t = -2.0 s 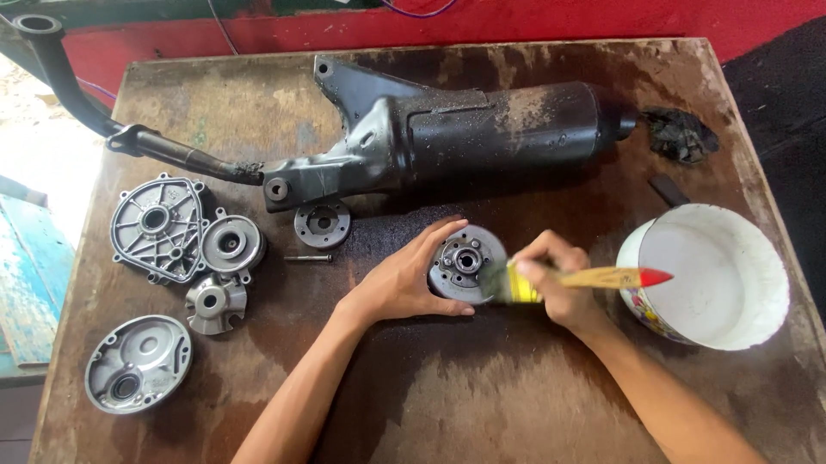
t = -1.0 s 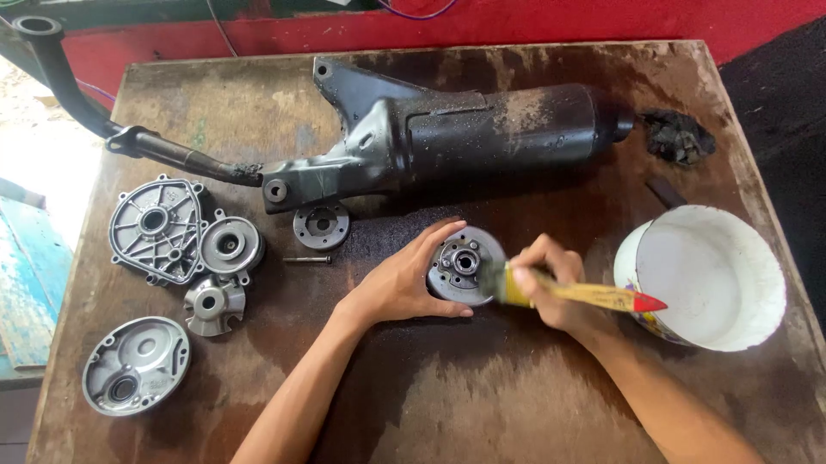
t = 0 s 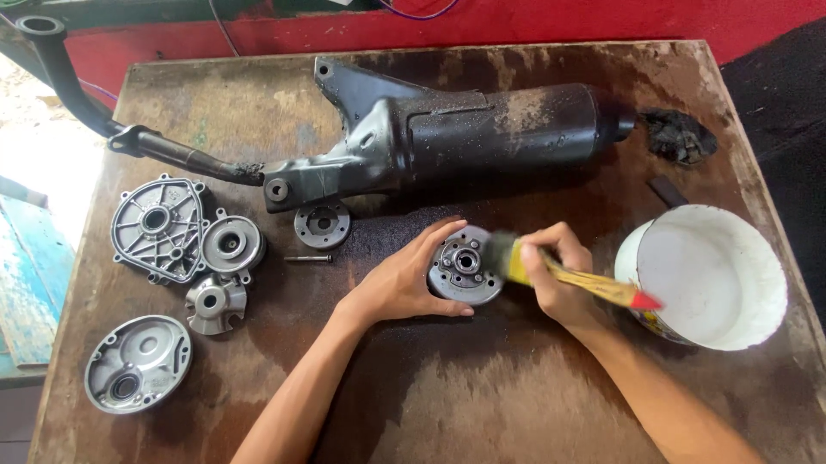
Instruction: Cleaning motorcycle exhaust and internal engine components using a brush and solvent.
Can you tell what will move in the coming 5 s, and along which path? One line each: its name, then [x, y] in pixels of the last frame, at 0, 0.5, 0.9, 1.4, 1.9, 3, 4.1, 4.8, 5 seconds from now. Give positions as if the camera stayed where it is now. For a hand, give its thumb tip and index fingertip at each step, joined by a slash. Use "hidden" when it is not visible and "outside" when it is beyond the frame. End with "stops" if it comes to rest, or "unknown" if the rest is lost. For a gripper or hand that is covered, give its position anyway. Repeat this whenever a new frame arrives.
wooden paintbrush with red tip: [568, 275] [515, 285] [497, 254] [483, 241] [488, 253] [483, 258] stops
left hand: [467, 319]/[459, 218] [463, 321]/[453, 211] [458, 320]/[444, 203] stops
right hand: [518, 257]/[520, 254] [471, 268]/[474, 261] [453, 248]/[455, 242] [445, 236]/[447, 230] [450, 246]/[454, 238] stops

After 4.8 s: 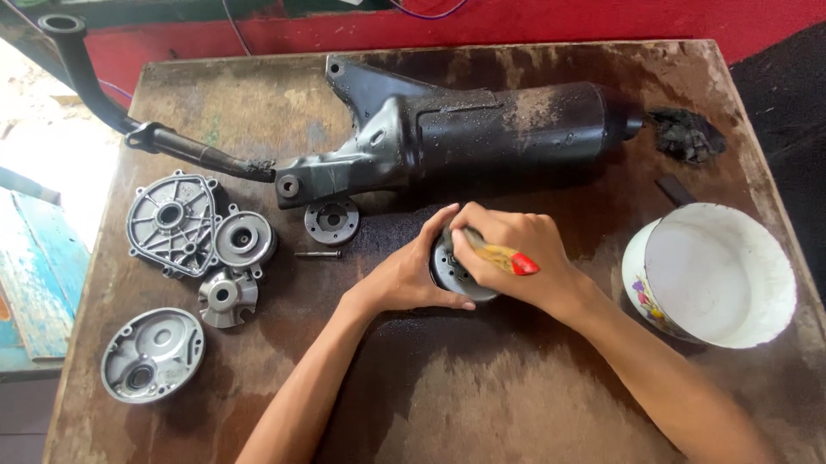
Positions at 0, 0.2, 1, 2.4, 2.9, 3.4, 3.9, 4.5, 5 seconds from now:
wooden paintbrush with red tip: [488, 251] [485, 251] [509, 280] [577, 273] [580, 273] [577, 274] [575, 275] [577, 264] [582, 268]
left hand: [470, 312]/[452, 202] [467, 311]/[453, 202] [465, 313]/[454, 202] [468, 311]/[461, 206] [473, 311]/[464, 211] [474, 310]/[468, 216] stops
right hand: [458, 240]/[461, 235] [455, 243]/[457, 237] [474, 262]/[477, 264] [529, 250]/[527, 248] [532, 249]/[530, 251] [529, 250]/[528, 249] [534, 255]/[532, 256] [534, 245]/[531, 247] [535, 247]/[533, 249]

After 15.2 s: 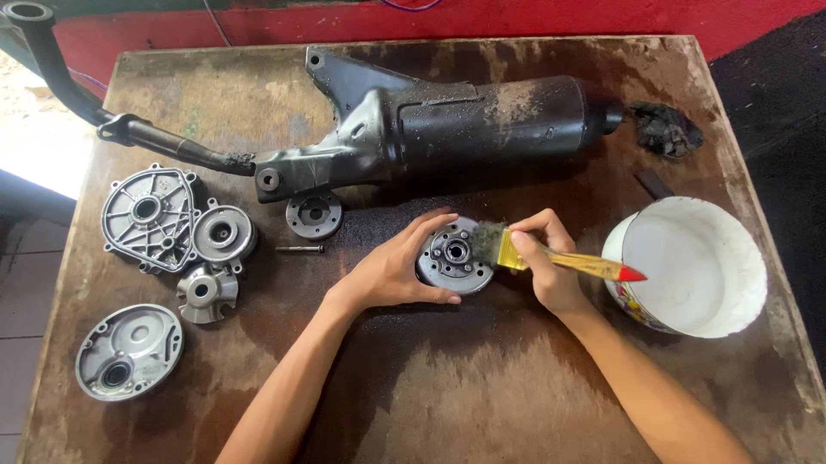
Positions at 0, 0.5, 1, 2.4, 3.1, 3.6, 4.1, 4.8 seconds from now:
wooden paintbrush with red tip: [555, 258] [556, 263] [552, 273] [547, 275] [550, 268] [549, 261] [550, 264] [547, 274]
right hand: [513, 243]/[511, 243] [510, 248]/[510, 247] [513, 254]/[514, 254] [502, 258]/[504, 256] [514, 245]/[515, 243] [513, 240]/[513, 239] [505, 246]/[508, 242] [507, 254]/[508, 253]

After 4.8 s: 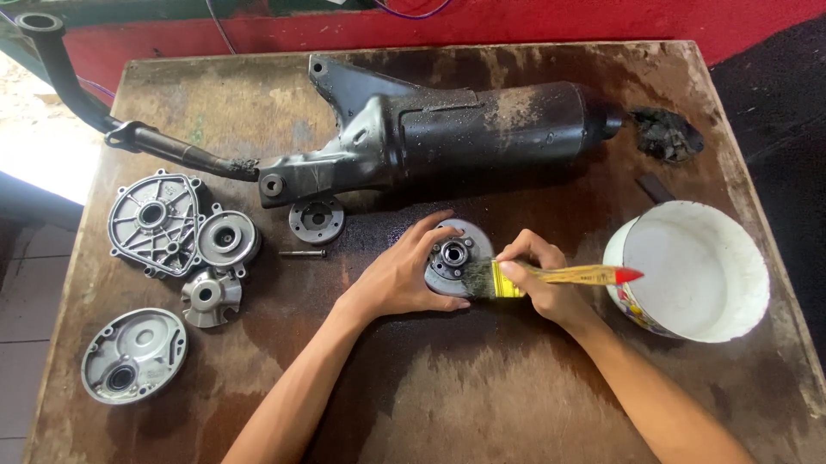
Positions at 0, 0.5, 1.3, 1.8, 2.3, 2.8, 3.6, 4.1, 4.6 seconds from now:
wooden paintbrush with red tip: [549, 277] [553, 270] [550, 269] [554, 261] [553, 258] [550, 258] [517, 248] [485, 219] [476, 239]
left hand: [461, 309]/[454, 227] [460, 310]/[455, 227] [461, 310]/[456, 228] [462, 309]/[455, 227] [463, 309]/[456, 225] [462, 309]/[456, 227] [455, 309]/[444, 211] [452, 309]/[433, 200] [453, 308]/[437, 203]
right hand: [509, 258]/[510, 256] [517, 249]/[516, 247] [513, 248]/[515, 246] [514, 242]/[513, 240] [512, 242]/[513, 239] [508, 242]/[512, 239] [473, 234]/[476, 234] [443, 219]/[449, 220] [439, 239]/[445, 231]

